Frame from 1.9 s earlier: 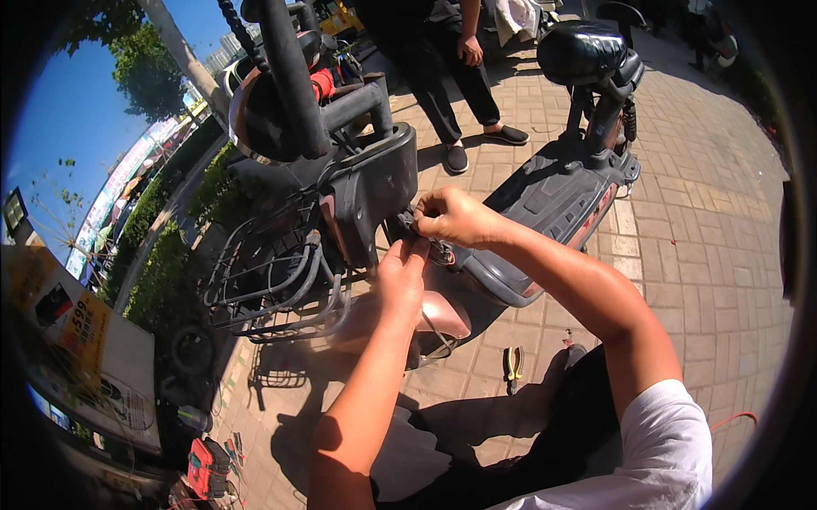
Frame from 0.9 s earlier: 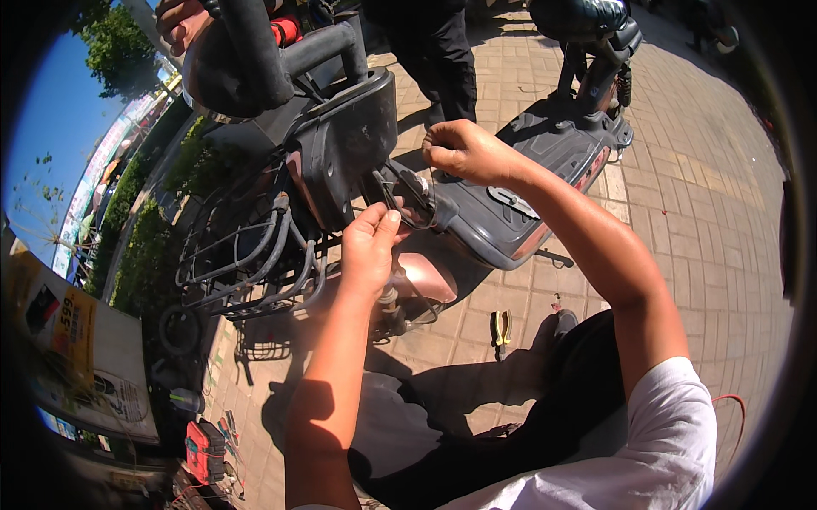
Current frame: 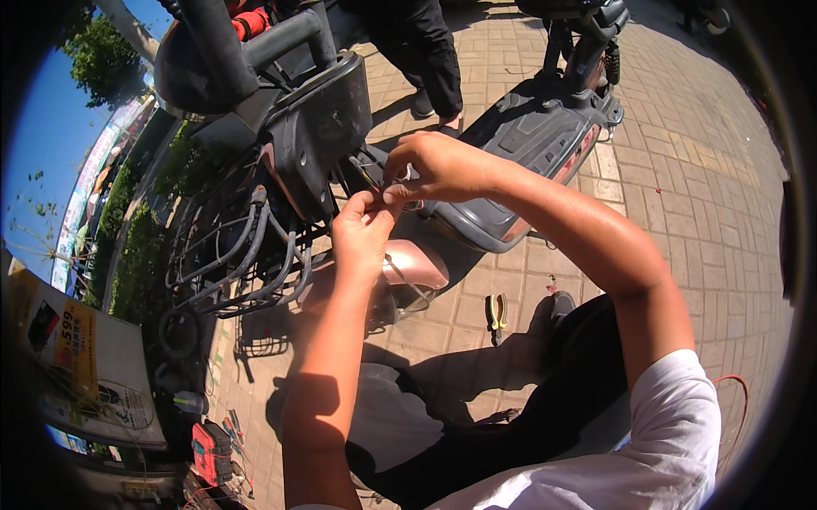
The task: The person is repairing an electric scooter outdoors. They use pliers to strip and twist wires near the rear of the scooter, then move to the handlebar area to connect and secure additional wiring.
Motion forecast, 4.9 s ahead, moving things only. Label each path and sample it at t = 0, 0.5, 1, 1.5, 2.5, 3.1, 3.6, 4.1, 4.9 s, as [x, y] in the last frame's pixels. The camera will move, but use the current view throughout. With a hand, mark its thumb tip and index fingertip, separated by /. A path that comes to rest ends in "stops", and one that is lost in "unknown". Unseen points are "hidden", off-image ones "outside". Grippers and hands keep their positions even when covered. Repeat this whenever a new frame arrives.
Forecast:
left hand: [392, 200]/[391, 195] [392, 202]/[393, 205] [389, 198]/[387, 189] [384, 184]/[379, 187] [367, 186]/[377, 184] [365, 190]/[379, 196] [364, 190]/[374, 191] [365, 187]/[374, 183] [364, 184]/[378, 180]
right hand: [395, 197]/[397, 178] [385, 187]/[382, 192] [397, 196]/[390, 183] [387, 187]/[393, 184] [394, 192]/[398, 188] [375, 175]/[384, 184] [385, 199]/[390, 200] [392, 207]/[391, 202] [394, 211]/[392, 205]

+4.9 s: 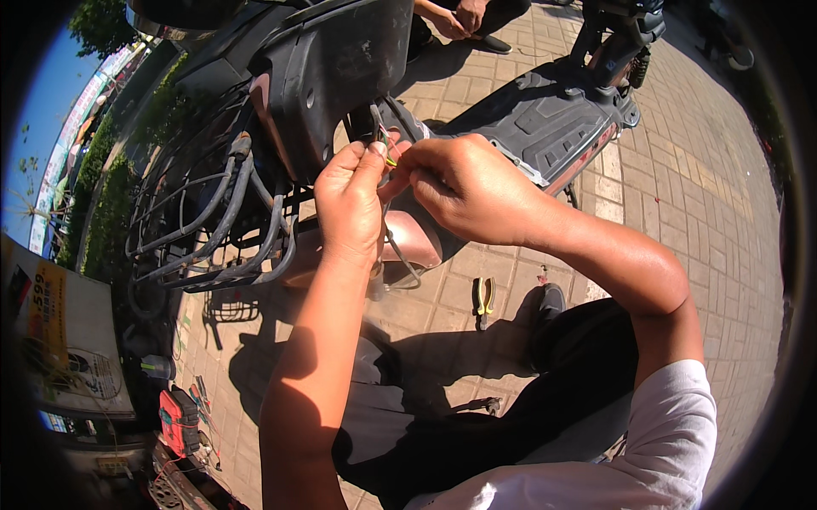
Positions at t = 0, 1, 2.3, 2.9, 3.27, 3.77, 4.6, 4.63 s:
bundle of multicolored wires: [384, 143] [384, 133] stops
left hand: [376, 143]/[392, 140] [391, 160]/[394, 146] [384, 143]/[394, 153] [388, 154]/[399, 154] [388, 152]/[395, 150] [384, 149]/[388, 153] stops
right hand: [413, 182]/[409, 174] [403, 136]/[412, 136] [409, 153]/[411, 151] [427, 122]/[427, 110] [412, 163]/[408, 150] [407, 155]/[413, 156] [404, 163]/[402, 164] [406, 162]/[403, 163]

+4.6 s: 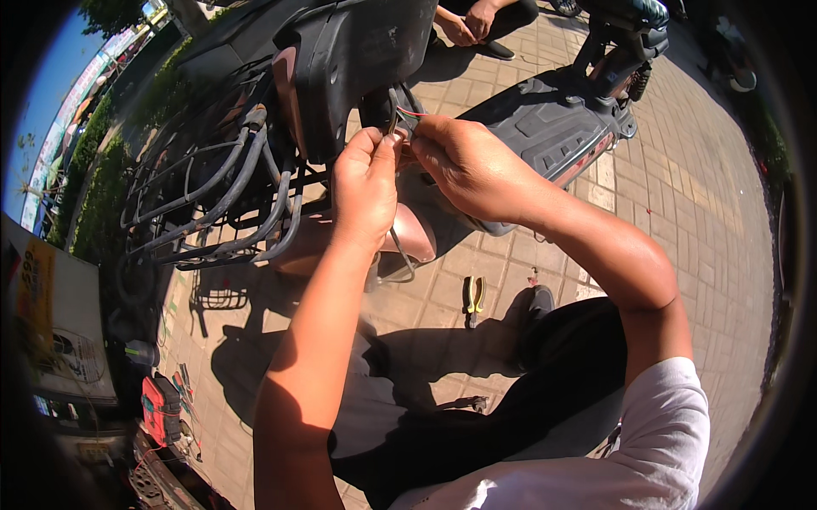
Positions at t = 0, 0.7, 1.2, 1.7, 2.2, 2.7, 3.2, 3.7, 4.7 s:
right hand: [415, 148]/[411, 150] [438, 115]/[440, 107] [417, 157]/[415, 144] [416, 141]/[419, 135] [405, 159]/[423, 161] [413, 166]/[431, 165] [430, 146]/[429, 130] [416, 141]/[416, 140] [418, 156]/[426, 161]

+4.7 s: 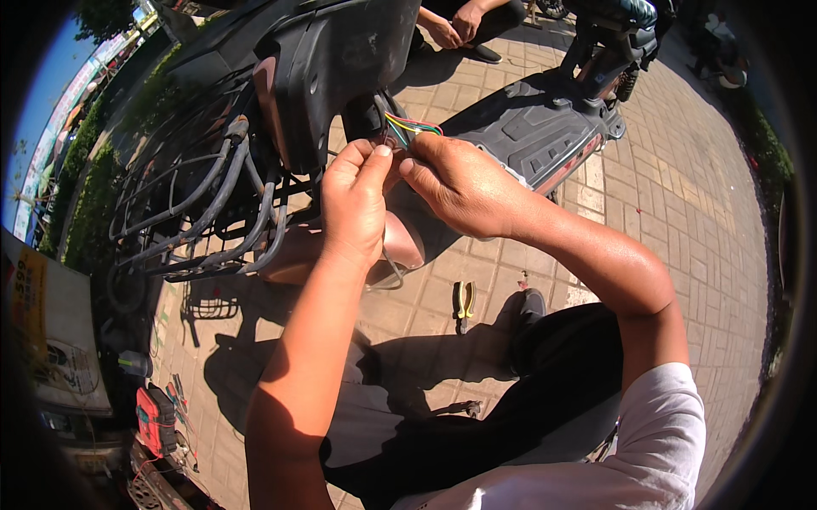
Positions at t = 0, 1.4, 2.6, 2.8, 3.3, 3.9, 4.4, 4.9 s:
right hand: [405, 164]/[414, 168] [420, 121]/[431, 119] [408, 155]/[411, 163] [407, 161]/[413, 169] [407, 162]/[415, 164] [411, 174]/[412, 156] [405, 162]/[406, 167] [405, 178]/[419, 178]

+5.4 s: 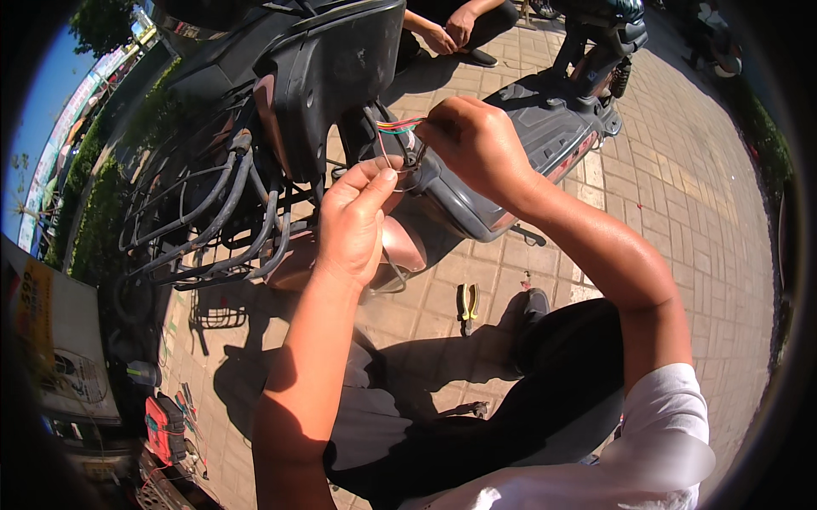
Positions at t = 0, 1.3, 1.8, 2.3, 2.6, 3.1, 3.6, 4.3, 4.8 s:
bundle of multicolored wires: [397, 129] [400, 145] [391, 140] [400, 142] [389, 130] stops
pink and black scooter headlight housing: [204, 15] [204, 15] [204, 15] [204, 15] outside outside outside outside hidden
left hand: [385, 172]/[396, 162] [361, 155]/[377, 139] [373, 159]/[361, 142] [197, 34]/[222, 43] [185, 3]/outside outside outside [223, 10]/outside [196, 23]/[229, 5]
right hand: [423, 126]/[435, 128] [405, 191]/[413, 189] [419, 164]/[422, 152] [396, 150]/[406, 157] outside outside [421, 128]/[429, 116] [406, 148]/[408, 136] [468, 192]/[478, 189]

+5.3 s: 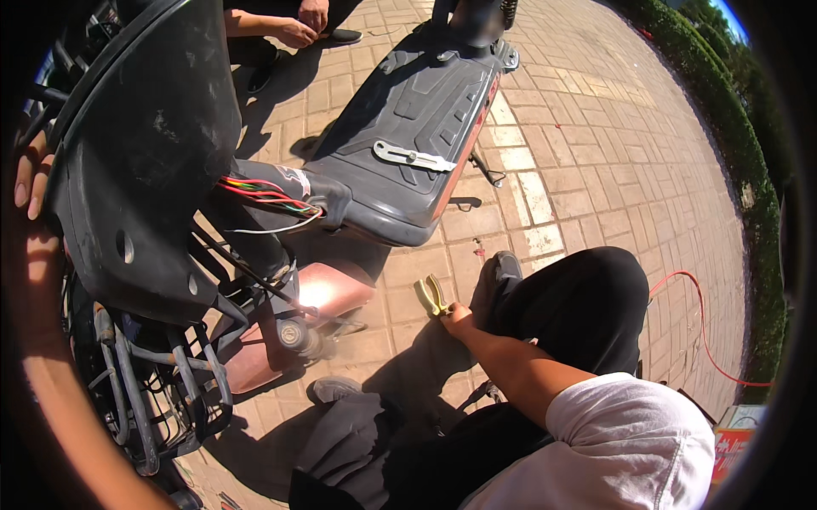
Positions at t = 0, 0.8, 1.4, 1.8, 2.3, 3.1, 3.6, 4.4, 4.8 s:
silver utility knife: [414, 157] [411, 157] [552, 120] [131, 440] [68, 247] [87, 217] [65, 208] stops
right hand: [442, 310]/[450, 304] [434, 171]/[439, 168] [412, 126]/[459, 76] unknown

